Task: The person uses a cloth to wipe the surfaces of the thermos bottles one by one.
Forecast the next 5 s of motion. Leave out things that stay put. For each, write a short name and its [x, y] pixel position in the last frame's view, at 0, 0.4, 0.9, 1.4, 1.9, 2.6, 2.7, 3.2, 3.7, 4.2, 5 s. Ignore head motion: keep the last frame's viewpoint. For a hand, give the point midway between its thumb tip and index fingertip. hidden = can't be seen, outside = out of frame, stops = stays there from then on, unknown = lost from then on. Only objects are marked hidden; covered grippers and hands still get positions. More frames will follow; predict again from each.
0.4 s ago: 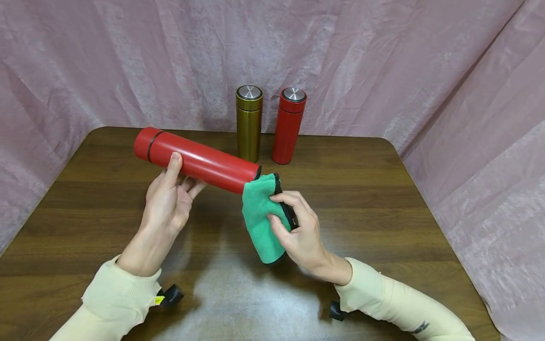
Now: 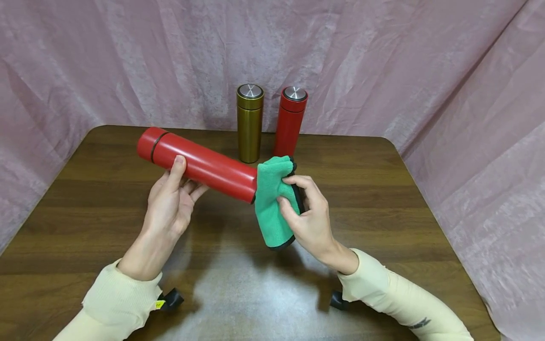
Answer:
red thermos bottle: [200, 165] [201, 164] [203, 165] [204, 165] [203, 165] [205, 173] [206, 175] [184, 156] [177, 135] [182, 125] [196, 123]
green cloth with black edge: [274, 203] [276, 193] [271, 206] [266, 224] [267, 220] [281, 205] [282, 201] [308, 200] [316, 207] [317, 211] [315, 216]
left hand: [185, 154] [185, 154] [187, 154] [187, 155] [188, 156] [192, 163] [193, 163] [177, 146] [173, 124] [181, 114] [195, 111]
right hand: [279, 188] [280, 181] [273, 194] [266, 210] [269, 206] [282, 189] [286, 187] [310, 186] [318, 194] [318, 198] [316, 202]

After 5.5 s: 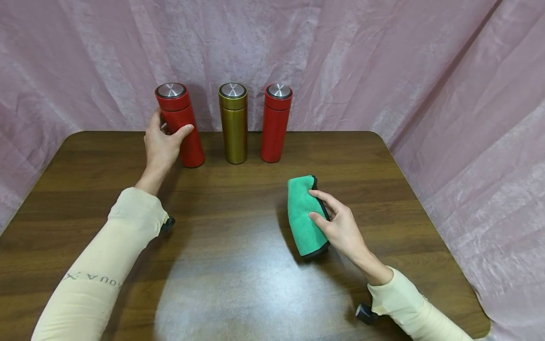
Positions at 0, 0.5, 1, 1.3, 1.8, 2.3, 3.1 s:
green cloth with black edge: [305, 217] [306, 216] [310, 212] [316, 197] [322, 167] [310, 162] [306, 168]
left hand: [181, 115] [179, 117] [176, 117] [161, 125] [125, 139] [116, 148] [122, 154]
right hand: [306, 203] [307, 203] [311, 197] [319, 183] [325, 155] [313, 151] [305, 156]

